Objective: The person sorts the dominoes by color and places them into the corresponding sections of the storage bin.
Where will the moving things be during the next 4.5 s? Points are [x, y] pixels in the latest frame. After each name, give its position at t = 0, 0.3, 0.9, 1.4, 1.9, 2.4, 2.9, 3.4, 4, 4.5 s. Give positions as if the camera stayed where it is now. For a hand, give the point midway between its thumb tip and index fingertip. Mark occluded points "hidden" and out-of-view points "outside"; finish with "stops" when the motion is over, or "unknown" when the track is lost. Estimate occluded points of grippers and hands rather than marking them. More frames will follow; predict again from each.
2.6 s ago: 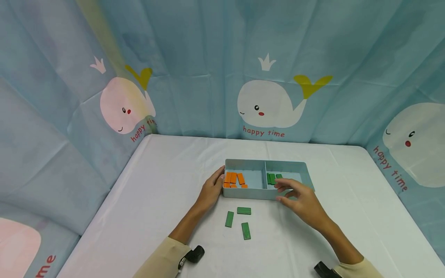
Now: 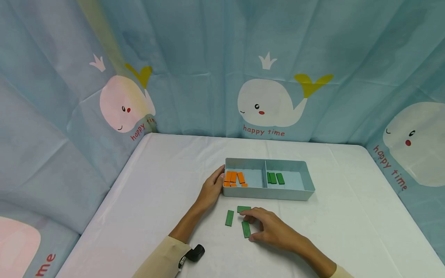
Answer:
green domino: [246, 229] [247, 228] [254, 221] [265, 208] [276, 196] [284, 187] [284, 183] [283, 179] [281, 177] [277, 179]
right hand: [240, 229] [241, 227] [250, 219] [262, 208] [273, 196] [280, 186] [281, 181] [280, 177] [278, 175] [274, 177]

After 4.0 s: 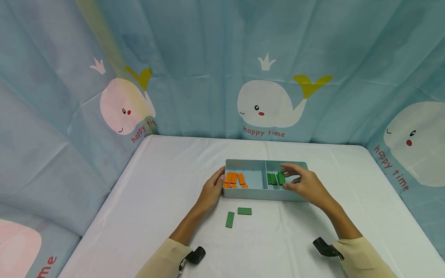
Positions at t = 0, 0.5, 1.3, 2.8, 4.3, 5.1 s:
green domino: [281, 178] [277, 180] [273, 184] [270, 187] stops
right hand: [279, 176] [274, 178] [269, 182] [275, 177] [259, 199] [249, 213]

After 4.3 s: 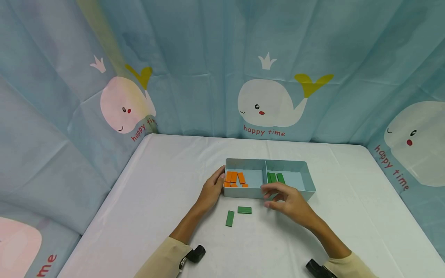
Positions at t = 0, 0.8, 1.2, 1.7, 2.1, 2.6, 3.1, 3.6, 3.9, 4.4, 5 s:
green domino: [245, 210] [245, 210] [245, 210] [243, 213] [243, 214] [243, 214] [243, 218] [244, 218] [246, 218] [253, 213] [266, 203]
right hand: [259, 198] [249, 213] [246, 214] [244, 217] [242, 217] [238, 216] [237, 220] [237, 219] [239, 218] [247, 213] [262, 203]

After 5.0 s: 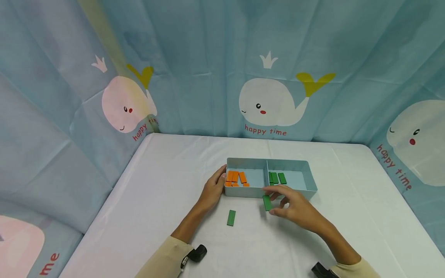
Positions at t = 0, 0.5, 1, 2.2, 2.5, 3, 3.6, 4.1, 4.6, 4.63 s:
green domino: [268, 202] [273, 197] [281, 189] [284, 177] [283, 178] [281, 180] [279, 183] stops
right hand: [263, 203] [270, 197] [278, 188] [280, 177] stops

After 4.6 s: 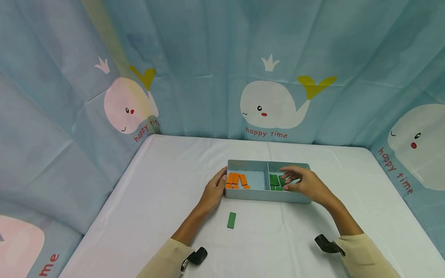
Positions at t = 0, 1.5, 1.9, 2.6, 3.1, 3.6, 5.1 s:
right hand: [278, 180] [268, 190] [260, 199] [245, 210] [237, 214] [232, 215] [224, 220]

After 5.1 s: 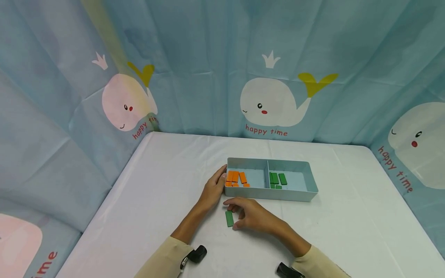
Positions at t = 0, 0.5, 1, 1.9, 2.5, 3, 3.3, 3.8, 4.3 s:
green domino: [229, 219] [231, 218] [236, 218] [258, 212] [273, 204] [281, 196] [287, 191] [288, 182] [289, 178]
right hand: [223, 219] [224, 218] [231, 218] [255, 211] [270, 204] [280, 196] [286, 190] [287, 181] [288, 177]

